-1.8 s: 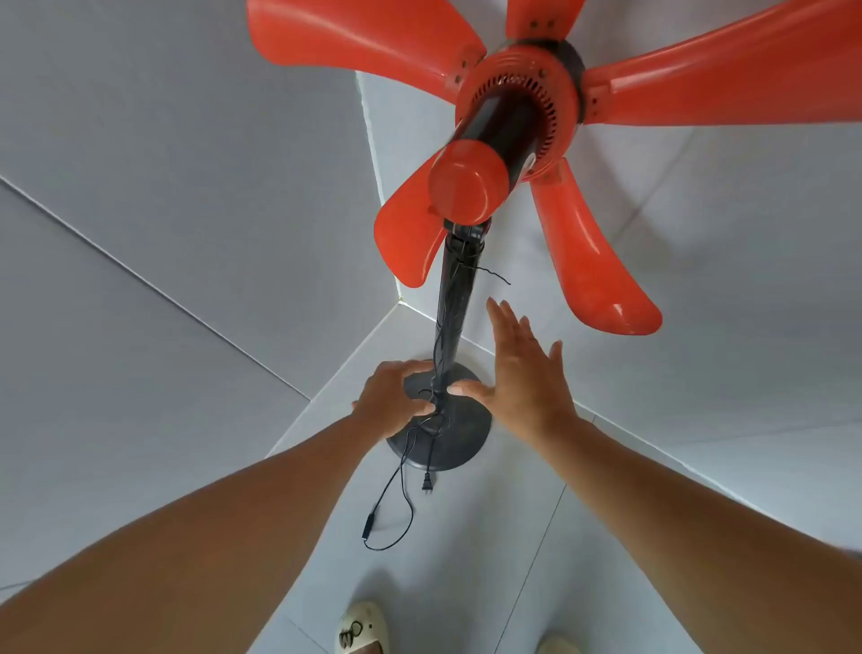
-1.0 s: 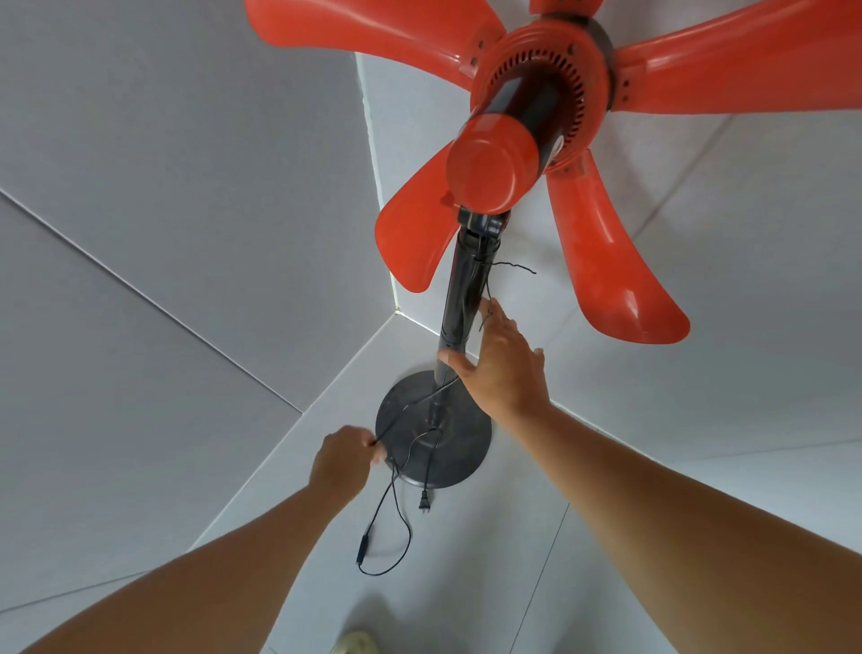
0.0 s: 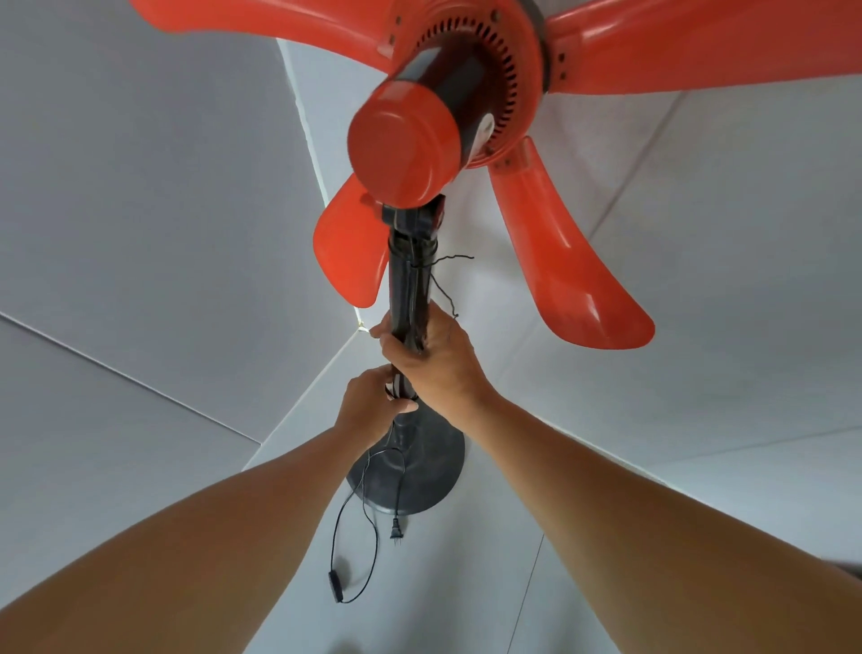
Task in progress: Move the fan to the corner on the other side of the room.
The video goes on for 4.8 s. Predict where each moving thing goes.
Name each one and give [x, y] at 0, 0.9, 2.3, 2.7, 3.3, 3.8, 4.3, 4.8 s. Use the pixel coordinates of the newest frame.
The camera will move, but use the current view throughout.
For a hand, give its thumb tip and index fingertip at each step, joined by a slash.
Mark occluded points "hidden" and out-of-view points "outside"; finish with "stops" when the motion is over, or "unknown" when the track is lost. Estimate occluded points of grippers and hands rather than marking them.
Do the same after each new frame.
red-bladed pedestal fan: [414, 218] [630, 120] hidden hidden hidden hidden hidden hidden
black power cord with plug: [364, 479] outside hidden hidden hidden hidden hidden hidden
left hand: [413, 401]/[401, 396] [471, 461]/[462, 435] unknown
right hand: [388, 332]/[389, 323] [486, 371]/[480, 352] unknown

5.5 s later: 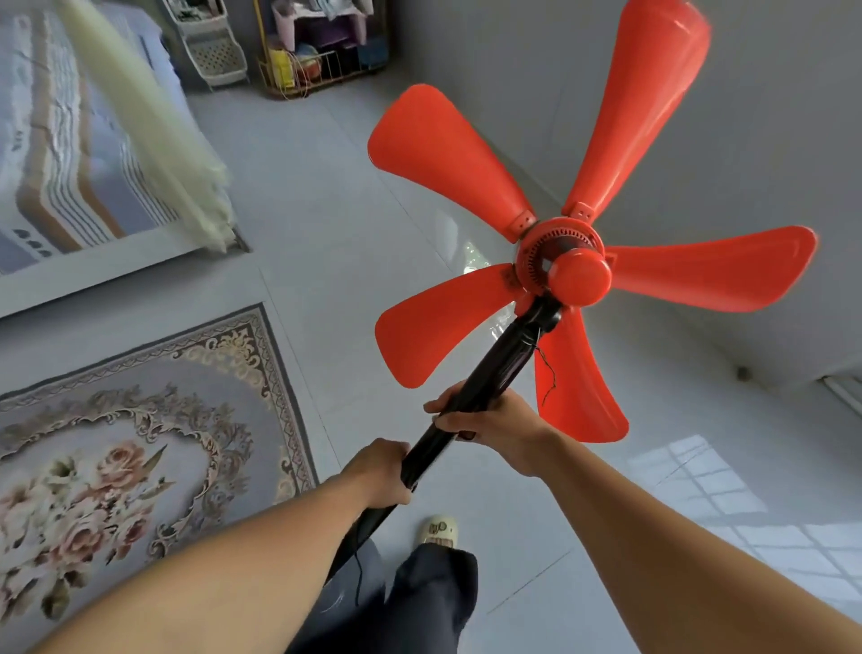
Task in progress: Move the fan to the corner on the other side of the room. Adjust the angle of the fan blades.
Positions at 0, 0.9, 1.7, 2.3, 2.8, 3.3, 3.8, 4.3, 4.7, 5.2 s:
red-bladed pedestal fan: [544, 313] [648, 72] [628, 15] [595, 42] [572, 63] [568, 71] [568, 73] [576, 53] [576, 53] [576, 41]
black power cord with plug: [360, 573] [480, 378] [516, 262] [533, 256] [523, 246] [515, 238] stops
left hand: [405, 492]/[405, 480] [542, 228]/[537, 225] [566, 137]/[560, 136] [557, 131]/[553, 131] [553, 136]/[551, 135] [556, 130]/[557, 123] [558, 120]/[556, 121] [558, 100]/[554, 101] [563, 67]/[558, 66] [565, 18]/[562, 10]
right hand: [438, 426]/[438, 409] [581, 151]/[585, 135] [593, 70]/[592, 59] [575, 84]/[572, 76] [562, 94]/[560, 83] [560, 101]/[557, 89] [560, 101]/[559, 99] [571, 75]/[572, 73] [581, 46]/[585, 50] [570, 24]/[580, 35]

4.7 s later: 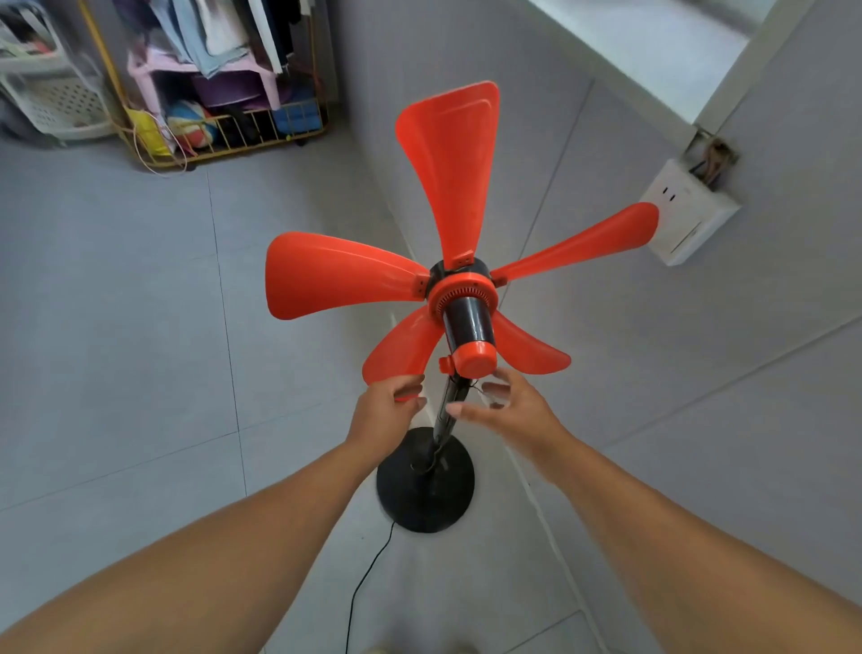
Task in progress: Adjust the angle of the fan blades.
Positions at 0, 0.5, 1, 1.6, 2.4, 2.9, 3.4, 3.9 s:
red-bladed pedestal fan: [463, 361] [461, 342] [466, 347] [446, 352] [434, 384] [431, 386] [418, 396] outside
left hand: [422, 395]/[421, 374] [402, 323]/[404, 288] [399, 318]/[398, 277] [332, 332]/[322, 298] [371, 412]/[357, 381] [378, 392]/[369, 378] [371, 419]/[349, 396] [286, 561]/[276, 528]
right hand: [445, 404]/[486, 363] [432, 318]/[470, 334] [431, 347]/[491, 341] [441, 361]/[462, 334] [466, 387]/[442, 359] [466, 385]/[437, 360] [430, 394]/[421, 339] [352, 500]/[369, 508]

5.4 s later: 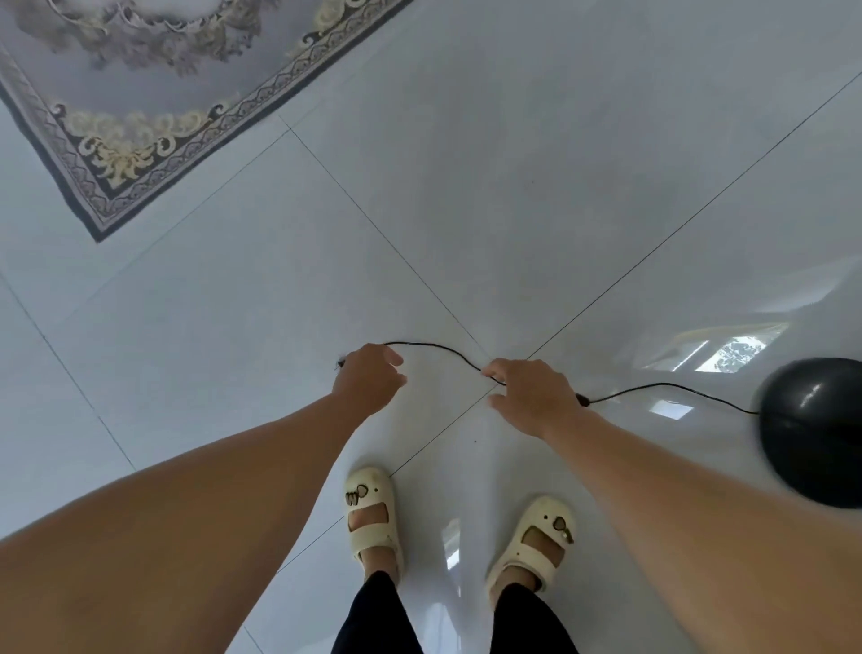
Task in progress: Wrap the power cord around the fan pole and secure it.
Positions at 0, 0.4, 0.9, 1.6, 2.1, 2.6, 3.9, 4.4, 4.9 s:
black power cord with plug: [582, 399] [582, 399] [488, 359] [440, 359] [496, 342] [564, 260] outside outside outside
left hand: [404, 377]/[401, 363] [369, 379]/[368, 366] [375, 363]/[375, 344] [398, 361]/[403, 365] [455, 291]/[473, 305] [616, 149]/[663, 169] unknown
right hand: [490, 391]/[484, 366] [421, 379]/[418, 359] [417, 373]/[412, 342] [435, 367]/[435, 375] [491, 314]/[489, 321] [642, 291]/[632, 309] unknown

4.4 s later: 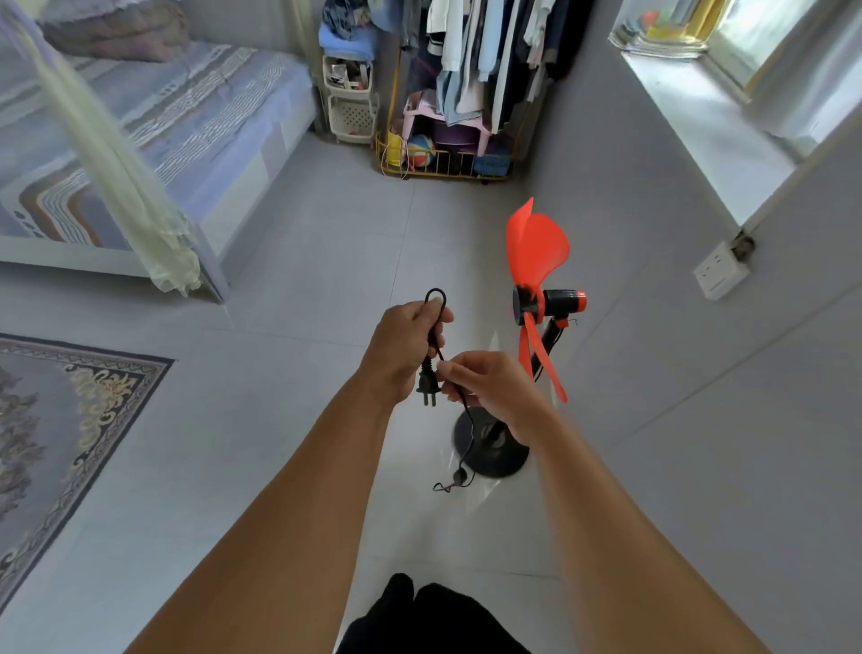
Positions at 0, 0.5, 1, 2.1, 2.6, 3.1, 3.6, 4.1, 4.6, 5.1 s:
black power cord with plug: [438, 351] [415, 360] [490, 362] [490, 279] [477, 293] [465, 337] [492, 354] [493, 295] [517, 305] [589, 315]
left hand: [434, 298]/[453, 322] [399, 271]/[410, 301] [505, 301]/[503, 331] [461, 247]/[485, 253] [462, 245]/[484, 255] [468, 273]/[490, 278] [515, 323]/[521, 337] [523, 291]/[535, 309] [534, 292]/[546, 309] [661, 295]/[672, 318]
right hand: [438, 361]/[435, 378] [443, 383]/[464, 417] [527, 317]/[525, 326] [542, 331]/[529, 348] [531, 334]/[525, 358] [516, 375]/[515, 372] [538, 323]/[537, 328] [545, 315]/[535, 333] [594, 267]/[581, 278] [687, 236]/[674, 258]

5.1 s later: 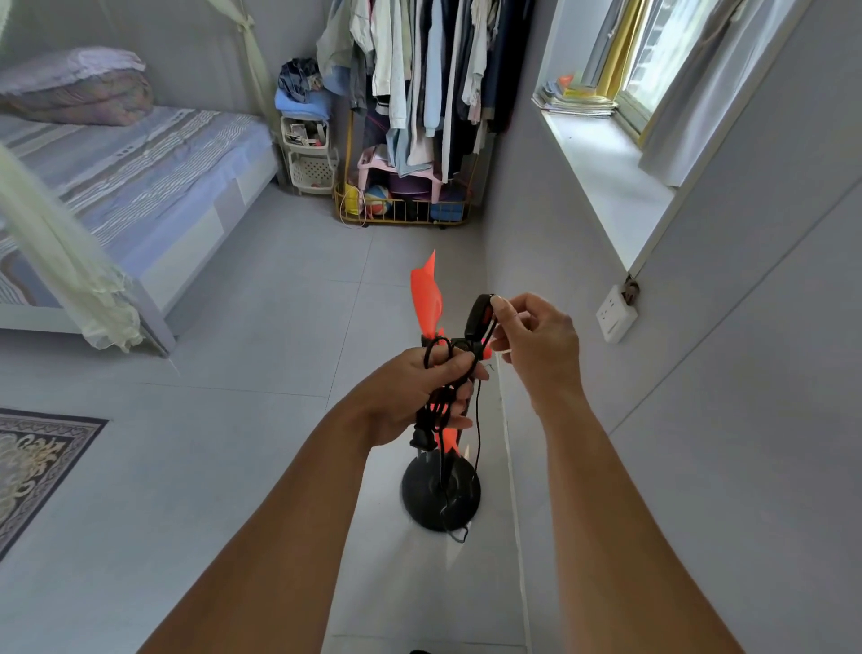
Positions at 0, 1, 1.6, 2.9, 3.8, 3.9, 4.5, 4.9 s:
black power cord with plug: [447, 371] [459, 337] [446, 338] [468, 316] [445, 321] [447, 325] [481, 313] [454, 312]
left hand: [472, 356]/[486, 379] [462, 338]/[471, 346] [463, 324]/[471, 350] [464, 293]/[476, 292] [427, 289]/[445, 289] [434, 296]/[449, 297] [502, 306]/[504, 330] [477, 293]/[484, 307]
right hand: [499, 295]/[496, 315] [490, 366]/[508, 374] [475, 319]/[482, 332] [510, 303]/[485, 285] [513, 335]/[518, 348] [516, 322]/[517, 334] [508, 302]/[510, 298] [507, 302]/[513, 312]

